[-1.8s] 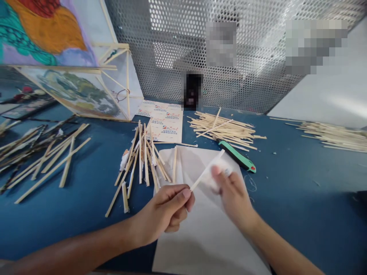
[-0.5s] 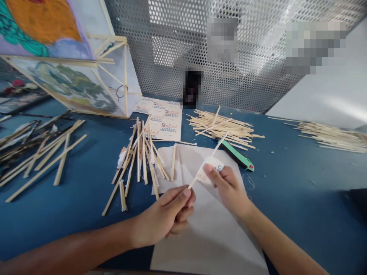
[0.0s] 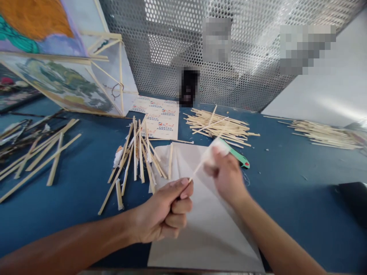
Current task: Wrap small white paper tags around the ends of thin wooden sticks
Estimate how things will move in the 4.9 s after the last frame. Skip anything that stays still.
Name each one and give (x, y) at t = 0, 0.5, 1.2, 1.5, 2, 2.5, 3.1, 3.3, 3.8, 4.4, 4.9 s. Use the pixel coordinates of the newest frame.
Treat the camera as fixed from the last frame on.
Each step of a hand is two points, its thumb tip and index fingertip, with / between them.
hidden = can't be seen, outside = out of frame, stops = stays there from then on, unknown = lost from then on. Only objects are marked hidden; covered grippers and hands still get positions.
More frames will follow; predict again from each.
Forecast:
small folded white paper: (214, 152) (186, 124) (181, 113) (157, 163) (144, 181) (188, 158) (191, 160) (190, 159) (186, 164) (186, 173) (196, 161)
thin wooden stick: (198, 169) (194, 161) (165, 139) (158, 139) (179, 107) (170, 125) (199, 155) (201, 157) (197, 158) (195, 168) (194, 169)
left hand: (187, 179)/(180, 200) (181, 177)/(174, 196) (168, 164)/(166, 169) (167, 165)/(159, 172) (163, 180)/(159, 197) (164, 171)/(168, 184) (181, 178)/(179, 196) (183, 181)/(180, 196) (179, 180)/(180, 193) (183, 177)/(181, 198) (181, 183)/(180, 208)
right hand: (218, 147)/(225, 166) (229, 149)/(232, 171) (185, 116)/(187, 115) (195, 157)/(191, 153) (210, 193)/(202, 184) (204, 164)/(210, 151) (203, 161)/(203, 158) (207, 161)/(202, 159) (194, 165)/(195, 167) (200, 161)/(208, 174) (207, 160)/(216, 175)

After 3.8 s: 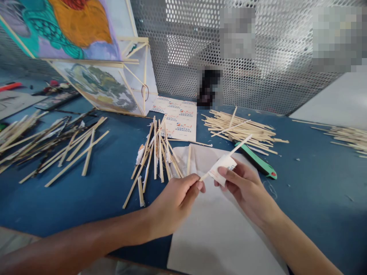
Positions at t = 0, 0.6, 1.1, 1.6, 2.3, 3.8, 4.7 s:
small folded white paper: (222, 169) (219, 178) (234, 168) (235, 176) (260, 153) (254, 156) (233, 190)
thin wooden stick: (221, 162) (221, 172) (222, 173) (230, 172) (225, 175) (224, 173) (238, 180)
left hand: (202, 183)/(203, 196) (208, 180)/(205, 202) (207, 187)/(206, 213) (208, 186)/(203, 211) (209, 189)/(207, 216) (208, 186)/(203, 213) (209, 192)/(197, 217)
right hand: (219, 169)/(218, 171) (225, 165)/(233, 180) (235, 165)/(242, 182) (236, 162)/(241, 180) (246, 158)/(254, 173) (243, 160)/(250, 177) (231, 176)/(237, 193)

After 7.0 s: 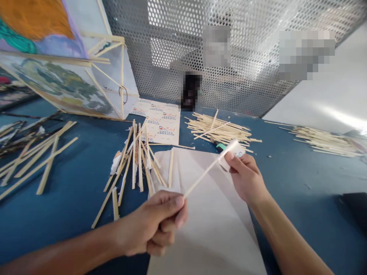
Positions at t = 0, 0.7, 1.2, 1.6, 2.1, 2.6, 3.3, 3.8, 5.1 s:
small folded white paper: (232, 154) (267, 162) (322, 188) (323, 189) (311, 210) (258, 202) (212, 195) (269, 158) (255, 169)
thin wooden stick: (204, 175) (224, 175) (232, 183) (236, 183) (217, 183) (186, 159) (156, 135) (214, 178) (212, 177)
left hand: (187, 202)/(174, 233) (187, 210)/(181, 234) (187, 204)/(186, 226) (186, 197)/(189, 209) (160, 170)/(156, 153) (103, 144)/(160, 135) (159, 163)/(168, 176) (185, 194)/(180, 221) (184, 194)/(174, 214)
right hand: (220, 169)/(225, 185) (269, 160)/(252, 172) (320, 185)/(303, 188) (323, 185)/(303, 185) (313, 215)/(289, 233) unknown

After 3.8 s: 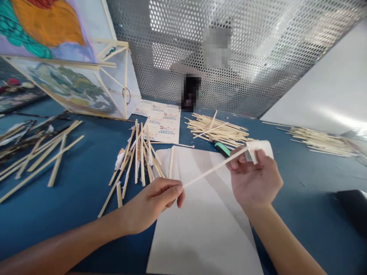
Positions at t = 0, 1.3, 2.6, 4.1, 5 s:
small folded white paper: (259, 150) (247, 161) (195, 183) (202, 177) (234, 160)
thin wooden stick: (211, 170) (209, 168) (218, 176) (205, 167) (208, 171)
left hand: (184, 184)/(180, 208) (183, 183)/(174, 201) (189, 191)/(177, 204) (181, 182)/(176, 201) (183, 186)/(180, 204)
right hand: (261, 151)/(249, 161) (235, 169)/(245, 178) (195, 179)/(207, 196) (216, 160)/(222, 180) (236, 151)/(243, 172)

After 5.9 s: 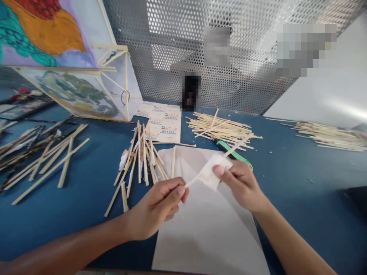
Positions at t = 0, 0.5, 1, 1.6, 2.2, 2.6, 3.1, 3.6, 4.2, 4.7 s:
small folded white paper: (215, 170) (216, 162) (238, 139) (269, 144) (211, 185) (205, 178) (220, 154) (222, 162) (252, 136) (231, 144)
thin wooden stick: (213, 166) (207, 165) (207, 159) (209, 160) (228, 176) (218, 167) (200, 162) (208, 164) (212, 155) (205, 158)
left hand: (185, 181)/(181, 200) (185, 181)/(181, 200) (185, 180)/(180, 197) (181, 178)/(174, 197) (190, 190)/(183, 208) (182, 178)/(176, 201) (181, 174)/(171, 195) (184, 179)/(175, 200) stops
right hand: (223, 155)/(230, 173) (220, 156)/(228, 175) (234, 146)/(238, 167) (259, 150)/(266, 169) (208, 194)/(215, 200) (198, 177)/(210, 192) (217, 154)/(224, 169) (225, 155)/(228, 169) (239, 145)/(237, 164) (222, 152)/(225, 169)

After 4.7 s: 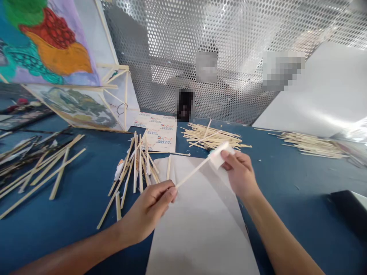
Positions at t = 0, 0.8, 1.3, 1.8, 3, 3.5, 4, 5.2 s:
small folded white paper: (221, 155) (274, 163) (265, 160) (258, 157) (228, 160) (221, 165) (223, 167) (192, 173)
thin wooden stick: (198, 168) (220, 178) (214, 186) (48, 177) hidden hidden hidden hidden
thin wooden stick: hidden hidden hidden hidden (151, 180) (149, 175) (190, 156) (206, 181)
left hand: (178, 188)/(171, 207) (166, 193)/(172, 187) (171, 197)/(177, 192) (45, 189)/(55, 181) unknown
right hand: (214, 163)/(217, 179) (273, 161)/(267, 175) unknown

